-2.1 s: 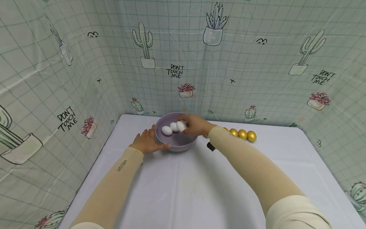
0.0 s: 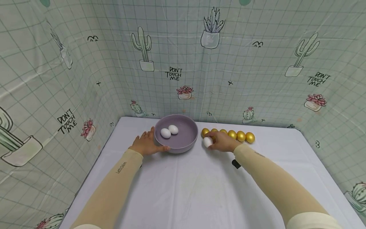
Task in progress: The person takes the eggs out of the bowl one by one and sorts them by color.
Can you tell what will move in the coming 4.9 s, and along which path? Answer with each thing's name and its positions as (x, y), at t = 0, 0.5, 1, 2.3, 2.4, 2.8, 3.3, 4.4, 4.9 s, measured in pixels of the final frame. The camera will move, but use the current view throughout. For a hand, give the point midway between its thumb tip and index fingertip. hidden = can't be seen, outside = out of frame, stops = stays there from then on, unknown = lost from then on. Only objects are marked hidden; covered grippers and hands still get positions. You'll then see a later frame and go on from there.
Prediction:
right hand: (208, 141) (206, 142) (206, 144) (212, 137) (212, 134) (207, 126) (196, 124) (176, 128) (176, 129)

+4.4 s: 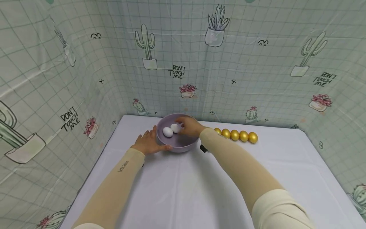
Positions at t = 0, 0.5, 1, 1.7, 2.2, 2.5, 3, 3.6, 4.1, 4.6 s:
white egg: (175, 128) (175, 128) (176, 129) (176, 131) (176, 133) (177, 134) (177, 134) (179, 130) (190, 127) (207, 133)
right hand: (178, 127) (178, 128) (176, 131) (177, 132) (177, 134) (177, 134) (178, 135) (180, 130) (190, 127) (206, 132)

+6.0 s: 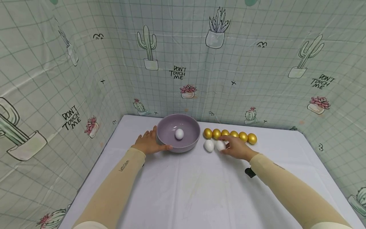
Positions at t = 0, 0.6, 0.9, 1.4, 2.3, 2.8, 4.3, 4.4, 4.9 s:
right hand: (220, 145) (219, 146) (218, 146) (218, 146) (212, 127) (191, 123) (181, 135) stops

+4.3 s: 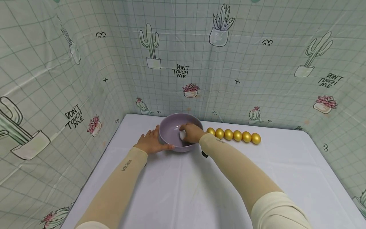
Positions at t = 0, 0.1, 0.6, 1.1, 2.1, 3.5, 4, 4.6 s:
white egg: (183, 135) (183, 135) (183, 133) (191, 128) (229, 136) (235, 147) stops
right hand: (183, 134) (183, 134) (183, 133) (191, 127) (228, 136) (233, 146) stops

